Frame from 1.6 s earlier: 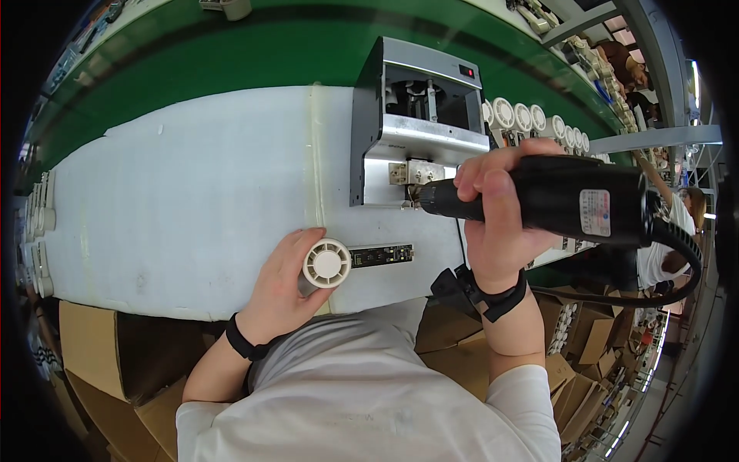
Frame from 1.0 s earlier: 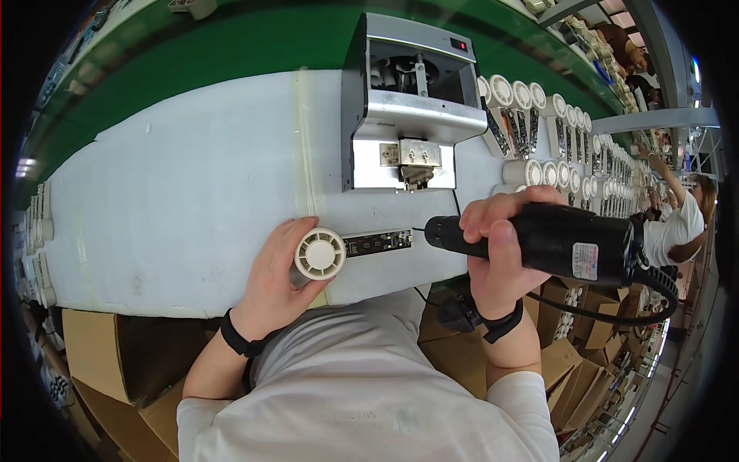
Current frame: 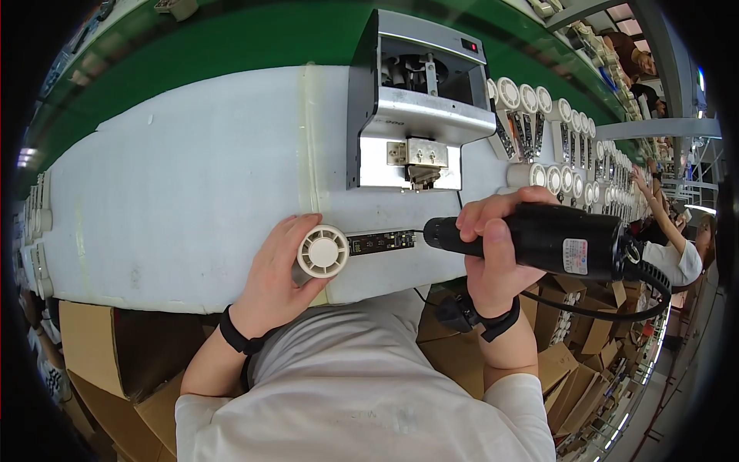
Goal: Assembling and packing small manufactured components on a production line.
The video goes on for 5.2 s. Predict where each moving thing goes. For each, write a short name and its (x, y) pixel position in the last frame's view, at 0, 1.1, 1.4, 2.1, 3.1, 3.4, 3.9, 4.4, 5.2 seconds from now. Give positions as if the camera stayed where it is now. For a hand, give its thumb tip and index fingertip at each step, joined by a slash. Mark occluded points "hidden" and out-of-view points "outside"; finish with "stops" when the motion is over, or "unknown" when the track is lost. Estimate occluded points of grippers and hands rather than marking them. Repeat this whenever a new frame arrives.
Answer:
black electric screwdriver: (525, 239) (584, 232) (553, 185) (566, 269) (536, 192) (537, 197) (561, 231) (509, 263) (482, 248)
left hand: (328, 271)/(318, 218) (330, 270)/(320, 219) (329, 271)/(321, 220) (446, 347)/(445, 294) (444, 313)/(442, 285) (443, 314)/(442, 287) (329, 272)/(307, 219) (332, 273)/(316, 218) (331, 273)/(318, 217)
right hand: (487, 225)/(524, 185) (570, 200)/(608, 155) (497, 145)/(537, 107) (538, 215)/(585, 181) (502, 161)/(532, 157) (512, 167)/(537, 160) (532, 193)/(566, 166) (425, 240)/(484, 175) (386, 231)/(436, 170)

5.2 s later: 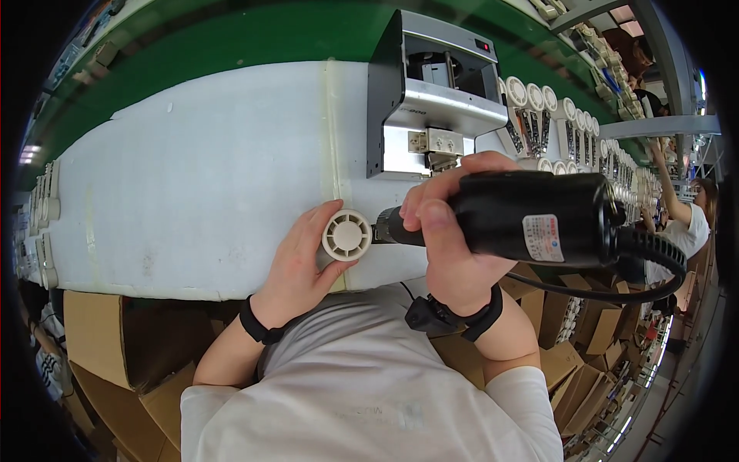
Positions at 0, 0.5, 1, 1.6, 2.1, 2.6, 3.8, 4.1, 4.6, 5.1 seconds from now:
black electric screwdriver: (502, 219) (487, 219) (479, 203) (558, 151) (517, 269) (500, 261) (551, 255) (537, 250) (526, 222) (577, 294)
white handheld fan with exposed circuit board: (361, 236) (363, 234) (361, 233) (366, 237) (364, 234) (366, 234) (321, 228) (60, 168) (67, 182) (57, 197)
left hand: (350, 260)/(339, 203) (351, 258)/(339, 203) (350, 258)/(338, 202) (352, 260)/(342, 205) (350, 259)/(342, 204) (353, 259)/(344, 204) (303, 249)/(290, 197) (70, 174)/(56, 183) (74, 185)/(63, 196) (85, 97)/(74, 86)
right hand: (414, 205)/(460, 149) (398, 203)/(439, 157) (393, 199)/(421, 161) (507, 116)/(534, 93) (441, 257)/(490, 202) (422, 251)/(467, 201) (528, 238)/(560, 181) (551, 238)/(569, 179) (525, 208)/(544, 161) (555, 285)/(575, 254)

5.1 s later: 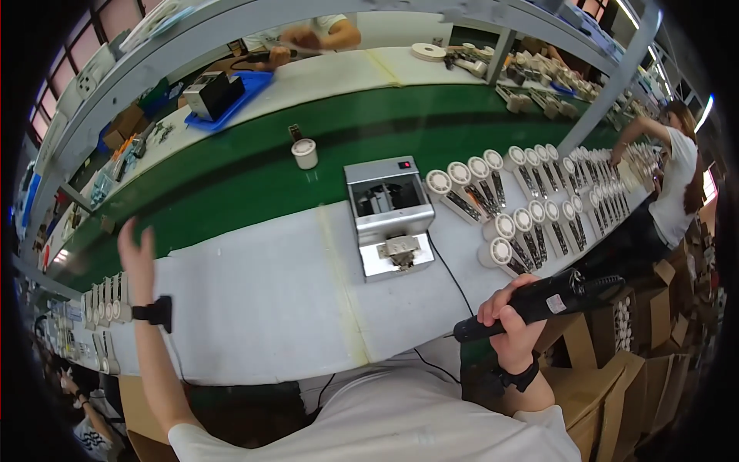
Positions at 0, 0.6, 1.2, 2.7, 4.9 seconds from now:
black electric screwdriver: (525, 307) (572, 328) (490, 239) (445, 274) (450, 299)
white handheld fan with exposed circuit board: (503, 256) (505, 259) (347, 322) (349, 320) hidden
left hand: (148, 238)/(135, 227) (490, 268)/(488, 237) (343, 339)/(326, 306) (357, 341)/(334, 306) unknown
right hand: (499, 308)/(513, 280) (559, 328)/(567, 305) (451, 244)/(467, 214) (415, 275)/(433, 250) (422, 302)/(440, 276)

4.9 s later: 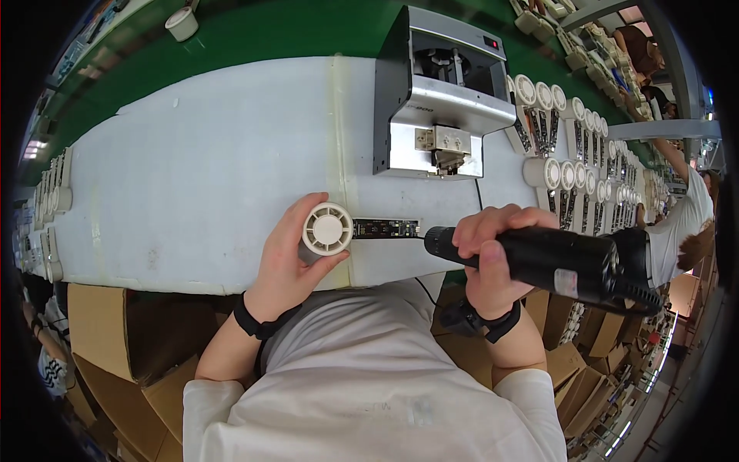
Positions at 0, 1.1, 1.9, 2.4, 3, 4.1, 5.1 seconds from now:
black electric screwdriver: (525, 256) (550, 168) (480, 211) (475, 209) (471, 217) (524, 271) (457, 259)
right hand: (486, 245)/(515, 213) (508, 147)/(536, 114) (396, 205)/(443, 152) (392, 201)/(437, 153) (379, 205)/(405, 159) (452, 264)/(505, 193) (375, 248)/(411, 215)

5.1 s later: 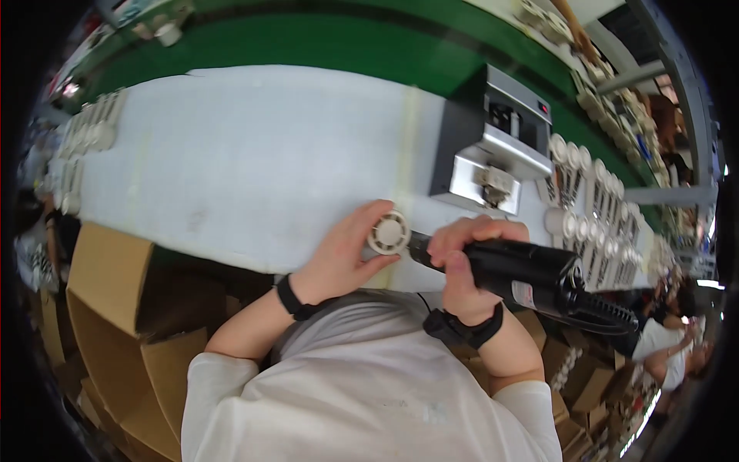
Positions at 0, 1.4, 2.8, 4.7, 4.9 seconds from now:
black electric screwdriver: (506, 269) (547, 272) (609, 324) (560, 240) (560, 240)
white handheld fan with exposed circuit board: (401, 237) (127, 118) stops
white handheld fan with exposed circuit board: (565, 229) (565, 229) (455, 264) hidden (409, 232)
left hand: (397, 259)/(394, 207) (132, 122)/(115, 125) (433, 277)/(449, 231) unknown
right hand: (446, 252)/(480, 231) (530, 264)/(553, 233) (603, 316)/(615, 290) (533, 222)/(556, 206) unknown

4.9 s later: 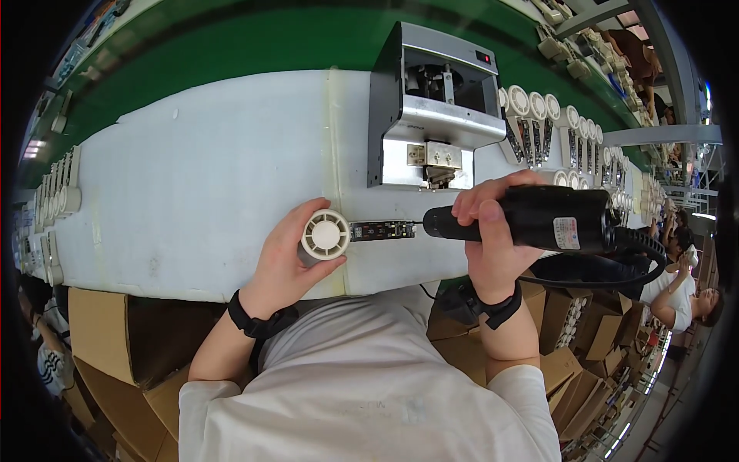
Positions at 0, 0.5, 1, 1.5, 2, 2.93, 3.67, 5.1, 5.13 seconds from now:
black electric screwdriver: (520, 217) (518, 217) (517, 217) (510, 211) (562, 204) (520, 246) (506, 253) (468, 230) (464, 227)

